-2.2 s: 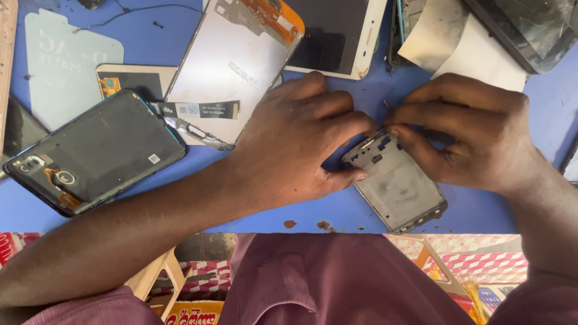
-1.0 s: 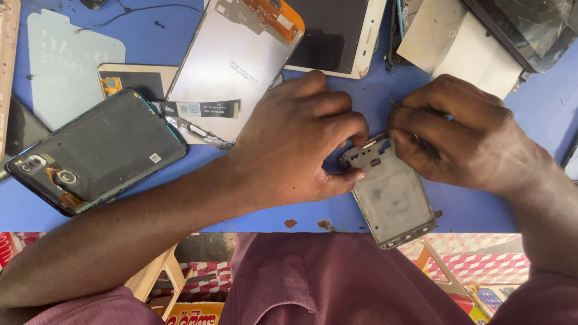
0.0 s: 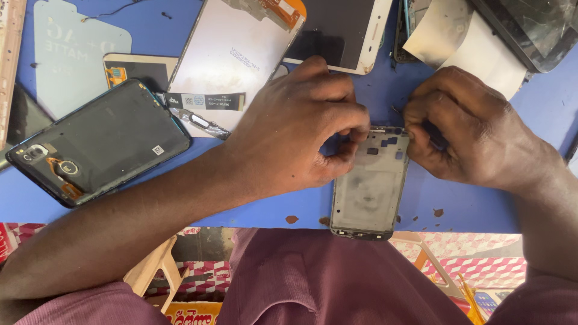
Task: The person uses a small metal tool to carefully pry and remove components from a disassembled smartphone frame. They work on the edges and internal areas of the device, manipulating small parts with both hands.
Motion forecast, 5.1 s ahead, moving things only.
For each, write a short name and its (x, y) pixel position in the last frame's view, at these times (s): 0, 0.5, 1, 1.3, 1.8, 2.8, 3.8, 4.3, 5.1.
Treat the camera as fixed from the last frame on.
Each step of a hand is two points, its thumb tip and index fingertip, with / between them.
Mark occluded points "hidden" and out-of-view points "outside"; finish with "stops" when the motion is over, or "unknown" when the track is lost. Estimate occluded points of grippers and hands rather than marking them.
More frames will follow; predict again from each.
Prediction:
gray phone midframe: (369, 182) (351, 175) (348, 172) (345, 171) (345, 170) (346, 166) (352, 162) (357, 166) (379, 165)
thin metal pry tool: (400, 113) (409, 123) (417, 129) hidden hidden hidden (440, 136) (433, 119) (415, 117)
left hand: (346, 149)/(344, 139) (342, 141)/(357, 127) (343, 140)/(358, 123) (344, 139)/(357, 124) (340, 140)/(352, 123) (346, 145)/(363, 123) (343, 145)/(363, 121) (358, 151)/(369, 97) (370, 160)/(358, 104)
right hand: (405, 124)/(417, 116) (426, 123)/(426, 123) (396, 130)/(403, 113) (396, 122)/(401, 114) (398, 120)/(408, 114) (401, 117)/(407, 108) (417, 130)/(440, 125) (421, 125)/(435, 112) (430, 109)/(425, 97)

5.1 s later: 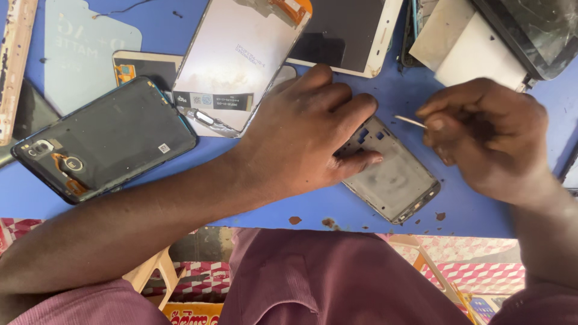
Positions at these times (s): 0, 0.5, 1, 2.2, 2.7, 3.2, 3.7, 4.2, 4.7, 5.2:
gray phone midframe: (385, 170) (380, 171) (385, 170) (389, 165) (389, 165) (389, 163) (390, 163) (390, 162) (398, 167) (395, 167)
thin metal pry tool: (419, 124) (406, 122) (405, 126) (415, 128) (388, 124) (377, 118) (387, 118) (407, 116) (417, 126) (425, 126)
left hand: (375, 165)/(365, 109) (335, 195)/(371, 115) (338, 197)/(368, 114) (350, 196)/(367, 116) (351, 195)/(364, 113) (353, 194)/(366, 111) (353, 194)/(366, 110) (353, 195)/(373, 106) (359, 198)/(382, 113) (359, 201)/(380, 118)
right hand: (435, 116)/(430, 104) (404, 127)/(419, 109) (403, 128)/(412, 118) (398, 127)/(416, 121) (388, 127)/(401, 120) (386, 116)/(389, 113) (393, 112)/(398, 109) (404, 106)/(409, 105) (417, 117)/(422, 113) (430, 119)/(430, 112)

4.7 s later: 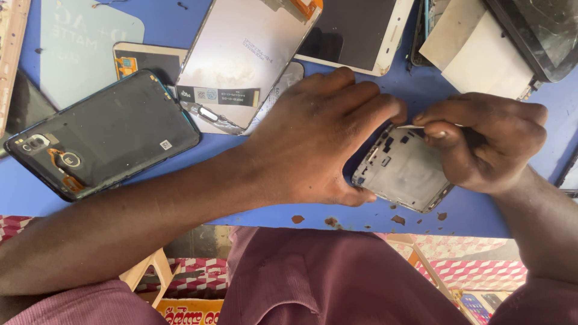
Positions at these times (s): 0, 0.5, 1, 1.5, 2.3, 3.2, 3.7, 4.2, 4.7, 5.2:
gray phone midframe: (406, 169) (404, 168) (384, 193) (378, 191) (373, 185) (369, 184) (368, 186) (375, 186) stops
thin metal pry tool: (426, 126) (434, 127) (462, 120) (455, 120) (423, 126) (393, 131) (393, 131) (405, 129) (386, 124) (386, 126)
left hand: (365, 199)/(393, 113) (365, 202)/(390, 118) (336, 213)/(374, 147) (369, 148)/(361, 138) (391, 122)/(360, 119) (359, 164)/(362, 126) (354, 162)/(367, 130) (353, 158)/(357, 136) stops
right hand: (427, 117)/(432, 113) (441, 120)/(440, 112) (463, 118)/(462, 104) (452, 112)/(454, 105) (411, 124)/(417, 115) (395, 131)/(399, 123) (398, 127)/(402, 122) (391, 133)/(398, 119) (390, 128)/(398, 118) (390, 128)/(399, 118)

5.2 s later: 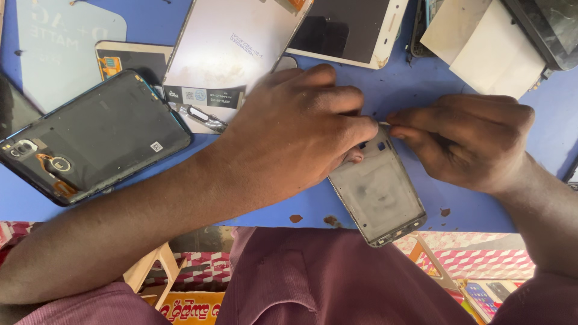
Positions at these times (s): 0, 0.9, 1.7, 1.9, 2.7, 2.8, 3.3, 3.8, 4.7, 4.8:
gray phone midframe: (374, 188) (383, 187) (388, 185) (387, 184) (390, 183) (390, 182) (387, 184) (391, 182) stops
left hand: (355, 160)/(355, 136) (364, 162)/(360, 134) (364, 160)/(359, 132) (363, 161)/(361, 133) (362, 162)/(361, 135) (365, 159)/(359, 134) stops
right hand: (390, 126)/(400, 116) (396, 127)/(406, 124) (393, 126)/(404, 121) (390, 124)/(403, 122) (393, 125)/(405, 127) (386, 121)/(394, 120) (391, 121)/(397, 121) (390, 120)/(397, 116) (402, 117)/(410, 118) (404, 116)/(411, 115)

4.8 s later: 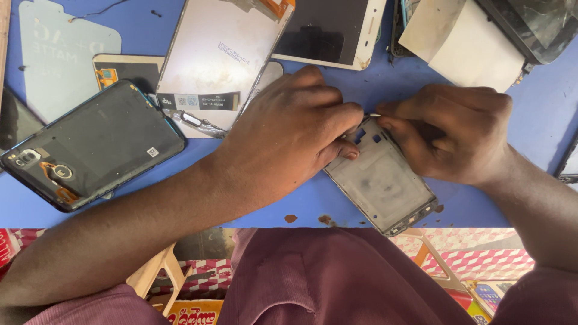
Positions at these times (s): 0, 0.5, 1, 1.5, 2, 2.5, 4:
thin metal pry tool: (376, 116) (372, 114) (376, 117) (375, 118) (408, 111) (372, 121) (382, 118)
left hand: (353, 159)/(345, 131) (351, 157)/(346, 130) (347, 157)/(345, 131) (352, 158)/(345, 133) (358, 150)/(360, 114) (359, 155)/(342, 123) (355, 146)/(344, 122)
right hand: (387, 114)/(394, 112) (387, 113)/(388, 112) (387, 114)/(390, 114) (379, 120)/(382, 116) (405, 110)/(401, 102) (386, 122)/(381, 113) (396, 113)/(392, 107)

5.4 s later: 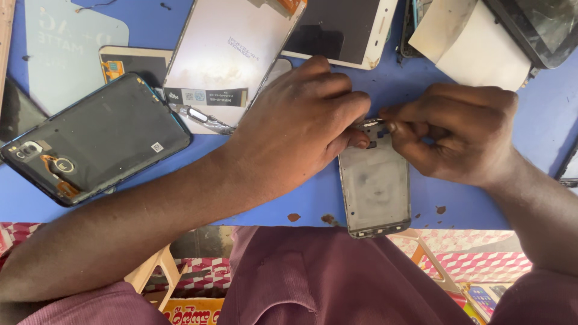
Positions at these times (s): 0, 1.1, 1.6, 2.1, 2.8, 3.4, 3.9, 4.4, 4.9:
gray phone midframe: (374, 179) (375, 180) (374, 178) (377, 176) (388, 185) (391, 186) (384, 188) (383, 188) (386, 196)
thin metal pry tool: (382, 120) (372, 124) (379, 120) (423, 93) (427, 109) (433, 111) (424, 115) (422, 115) (407, 128)
left hand: (361, 143)/(355, 116) (361, 144)/(350, 118) (362, 144)/(351, 118) (370, 149)/(352, 123) (383, 143)/(368, 134) (382, 142)/(364, 134) (372, 141)/(359, 134) (366, 158)/(356, 148) (354, 169)/(339, 157)
right hand: (400, 115)/(389, 109) (393, 123)/(384, 118) (398, 115)/(389, 110) (423, 98)/(417, 88) (407, 132)/(415, 117) (409, 131)/(418, 114) (402, 138)/(409, 123) (395, 136)/(402, 120) (383, 143)/(392, 137)

